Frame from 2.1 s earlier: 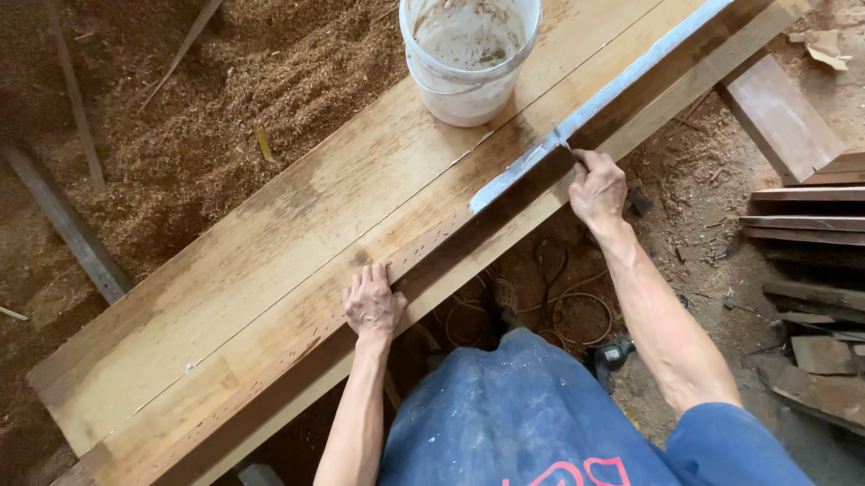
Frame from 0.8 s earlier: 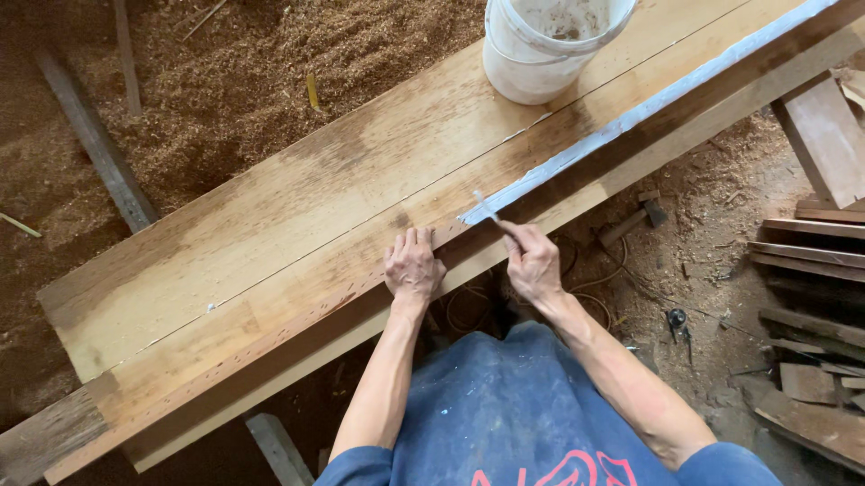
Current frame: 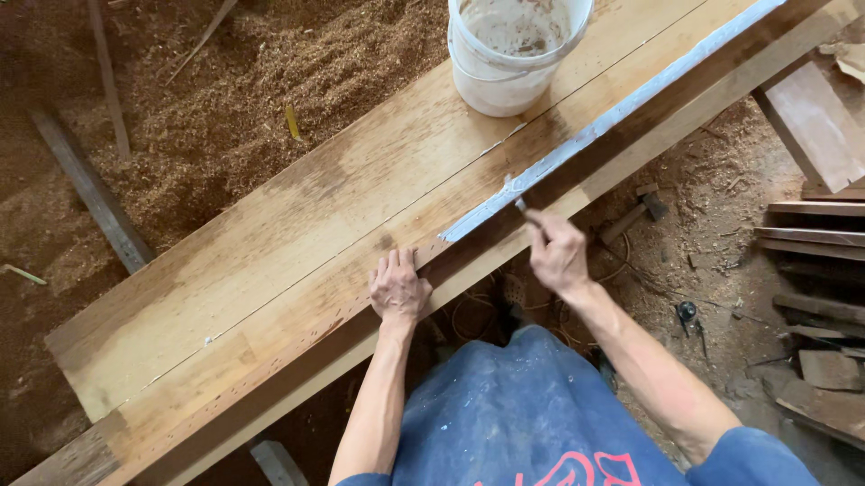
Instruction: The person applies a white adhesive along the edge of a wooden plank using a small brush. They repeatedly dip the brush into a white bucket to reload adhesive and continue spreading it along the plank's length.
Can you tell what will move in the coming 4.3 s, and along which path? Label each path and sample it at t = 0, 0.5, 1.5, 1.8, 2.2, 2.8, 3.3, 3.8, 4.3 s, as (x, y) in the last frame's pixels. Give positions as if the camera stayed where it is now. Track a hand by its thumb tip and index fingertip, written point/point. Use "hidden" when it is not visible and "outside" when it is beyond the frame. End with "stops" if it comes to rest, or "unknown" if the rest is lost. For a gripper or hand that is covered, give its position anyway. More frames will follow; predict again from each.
small glue brush with wooden handle: (524, 211) (457, 247) (593, 159) (595, 110) outside (559, 13) (557, 240) (539, 239) (579, 185)
long narrow wooden plank: (459, 243) (461, 240) (506, 215) (515, 219) (504, 227) (498, 234) (502, 235) (498, 237) (510, 237)
left hand: (416, 277)/(411, 252) (416, 277)/(410, 251) (430, 276)/(419, 254) (433, 280)/(428, 258) (434, 279)/(435, 255) (441, 282)/(437, 261) (390, 332)/(367, 316) (433, 302)/(415, 284) (436, 299)/(420, 280)
right hand: (533, 224)/(531, 211) (472, 262)/(463, 248) (599, 177)/(594, 163) (618, 123)/(608, 110) (518, 13)/(517, 15) (578, 7)/(562, 4) (570, 247)/(560, 237) (539, 251)/(539, 240) (588, 195)/(582, 182)

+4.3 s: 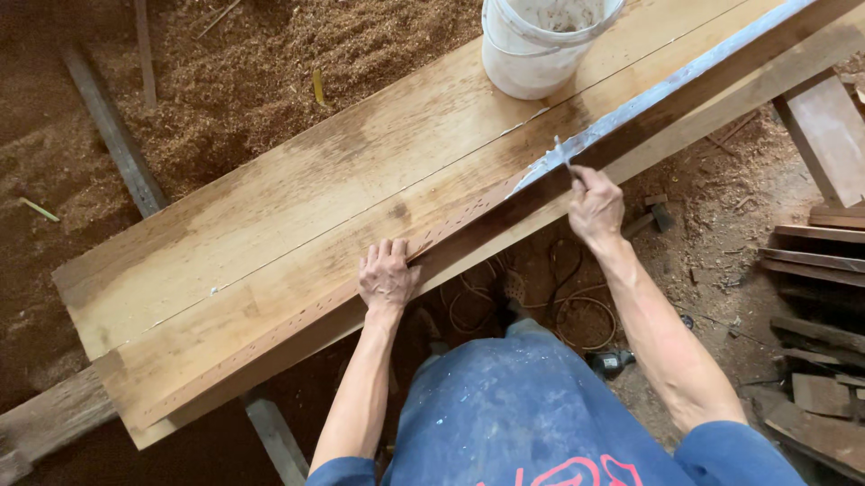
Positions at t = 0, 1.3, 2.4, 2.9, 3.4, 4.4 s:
small glue brush with wooden handle: (570, 169) (512, 201) (640, 116) (487, 212) (628, 139) (523, 198)
long narrow wooden plank: (497, 213) (481, 220) (479, 223) (472, 229) (479, 224) (487, 219)
left hand: (418, 267)/(405, 245) (416, 265)/(401, 244) (396, 263)/(399, 244) (407, 268)/(398, 244) (412, 268)/(399, 244) (377, 289)/(361, 265)
right hand: (579, 179)/(574, 166) (519, 214)/(515, 202) (654, 115)/(669, 122) (494, 218)/(490, 206) (628, 155)/(631, 140) (525, 214)/(528, 202)

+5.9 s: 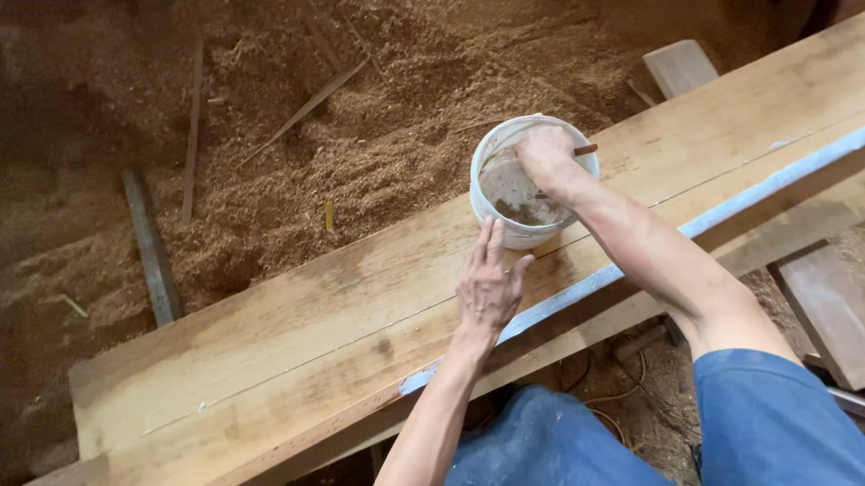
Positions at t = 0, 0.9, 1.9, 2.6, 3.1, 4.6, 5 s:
small glue brush with wooden handle: (568, 153) (499, 279) (428, 412) (498, 367) (399, 420) (428, 402) (392, 439)
long narrow wooden plank: (527, 331) (527, 331) (477, 336) (507, 323) (494, 321) stops
left hand: (528, 259)/(494, 221) (366, 322)/(355, 307) (290, 434)/(294, 430) (293, 422)/(292, 426) (287, 431)/(287, 431) stops
right hand: (530, 158)/(533, 157) (524, 293)/(512, 279) (427, 423)/(430, 412) (497, 377)/(498, 364) (409, 429)/(405, 416) (442, 413)/(440, 399) (399, 446)/(399, 430)

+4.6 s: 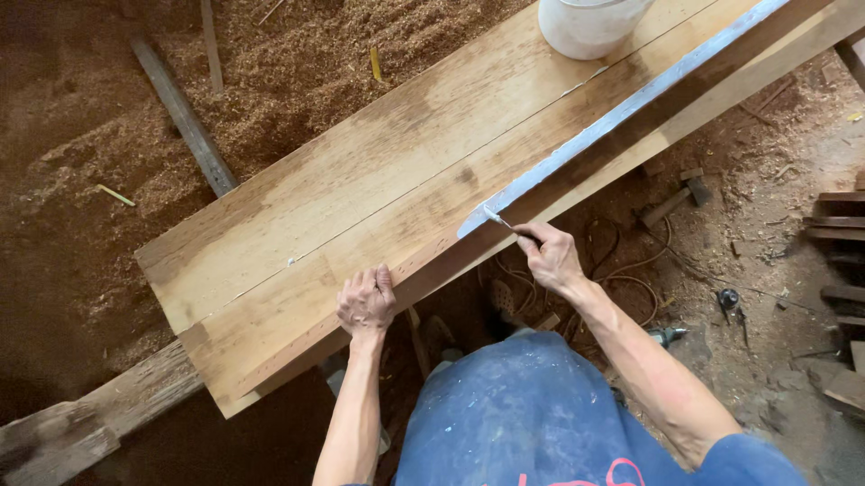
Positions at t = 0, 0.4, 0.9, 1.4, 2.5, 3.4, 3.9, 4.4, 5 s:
small glue brush with wooden handle: (511, 227) (484, 256) (440, 275) (563, 161) (597, 172) (585, 175) (534, 192) (589, 166) (543, 194)
long narrow wooden plank: (538, 186) (527, 193) (504, 204) (523, 192) (575, 161) (560, 167) (565, 169) (558, 176) (556, 170)
left hand: (384, 264)/(378, 272) (384, 264)/(378, 274) (385, 269)/(378, 275) (367, 306)/(373, 283) (460, 251)/(455, 219) (425, 274)/(420, 243) (422, 273)/(427, 243) (421, 276)/(429, 245) (432, 269)/(420, 242)
right hand: (527, 233)/(522, 224) (492, 262)/(491, 248) (453, 285)/(449, 272) (555, 167)/(559, 163) (598, 183)/(599, 173) (586, 185)/(587, 176) (549, 200)/(541, 190) (599, 171)/(595, 165) (551, 203)/(549, 193)

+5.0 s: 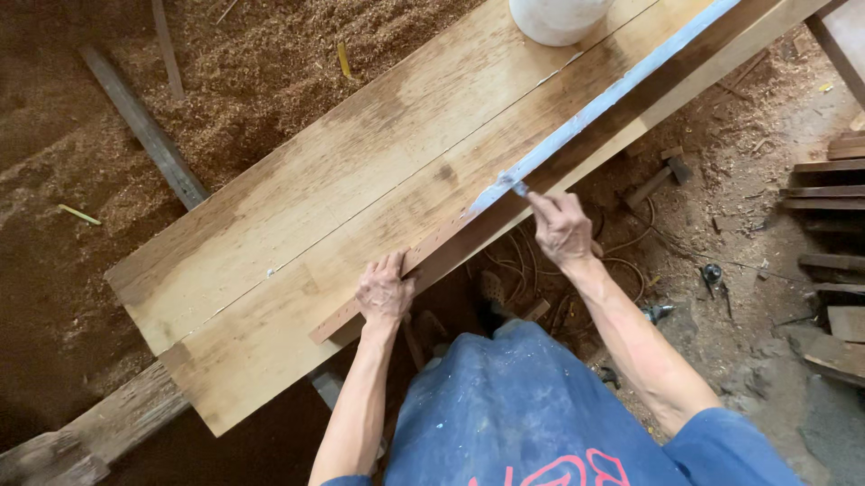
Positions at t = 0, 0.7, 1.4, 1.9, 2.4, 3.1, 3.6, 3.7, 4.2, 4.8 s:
small glue brush with wooden handle: (527, 194) (481, 239) (541, 187) (578, 173) outside outside (486, 235) (479, 230) (472, 238) (412, 269)
long narrow wooden plank: (538, 170) (534, 171) (529, 174) (558, 157) (625, 129) (546, 152) (524, 178) (525, 172) (529, 165) (514, 174)
left hand: (419, 277)/(405, 251) (415, 279)/(404, 253) (415, 279)/(406, 252) (423, 277)/(412, 253) (456, 264)/(425, 227) (425, 269)/(397, 241) (357, 315)/(296, 318) (349, 324)/(300, 315) (336, 327)/(308, 311) (336, 338)/(311, 309)
right hand: (535, 203)/(533, 193) (487, 247)/(485, 236) (546, 196)/(546, 188) (582, 182)/(580, 170) outside outside (499, 241)/(490, 228) (486, 242)/(482, 228) (477, 250)/(474, 235) (422, 282)/(418, 269)

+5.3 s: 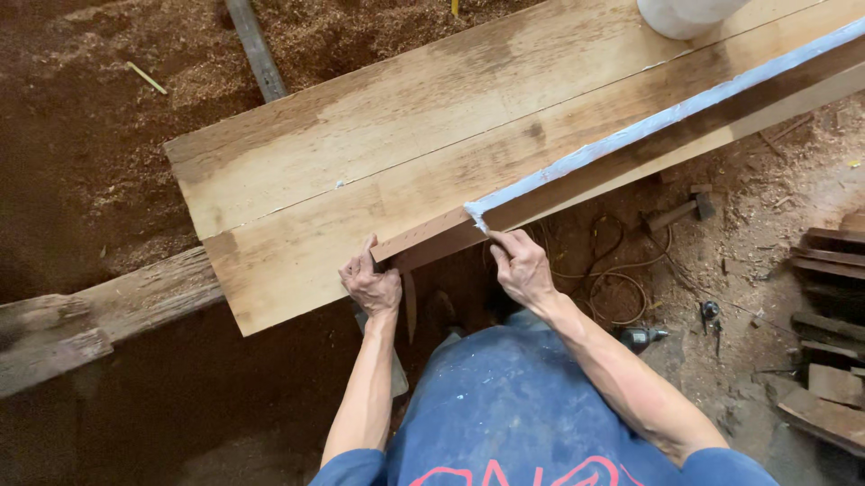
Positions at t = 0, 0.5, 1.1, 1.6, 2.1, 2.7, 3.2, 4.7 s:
small glue brush with wooden handle: (491, 234) (568, 195) (472, 234) (414, 262) (475, 231) (427, 251) (509, 234) outside
long narrow wooden plank: (624, 151) (626, 152) (589, 165) (562, 171) (561, 173) (555, 175) (645, 138) (630, 112)
left hand: (392, 263)/(373, 237) (389, 265)/(373, 237) (388, 269)/(372, 234) (397, 263)/(369, 231) (398, 262)/(371, 228) (401, 259)/(371, 229) (394, 269)/(365, 240) (485, 235)/(469, 233)
right hand: (497, 246)/(494, 232) (569, 206)/(571, 192) (478, 248)/(476, 233) (425, 276)/(418, 261) (477, 246)/(476, 230) (437, 264)/(431, 250) (518, 251)/(510, 233) (699, 44)/(680, 36)

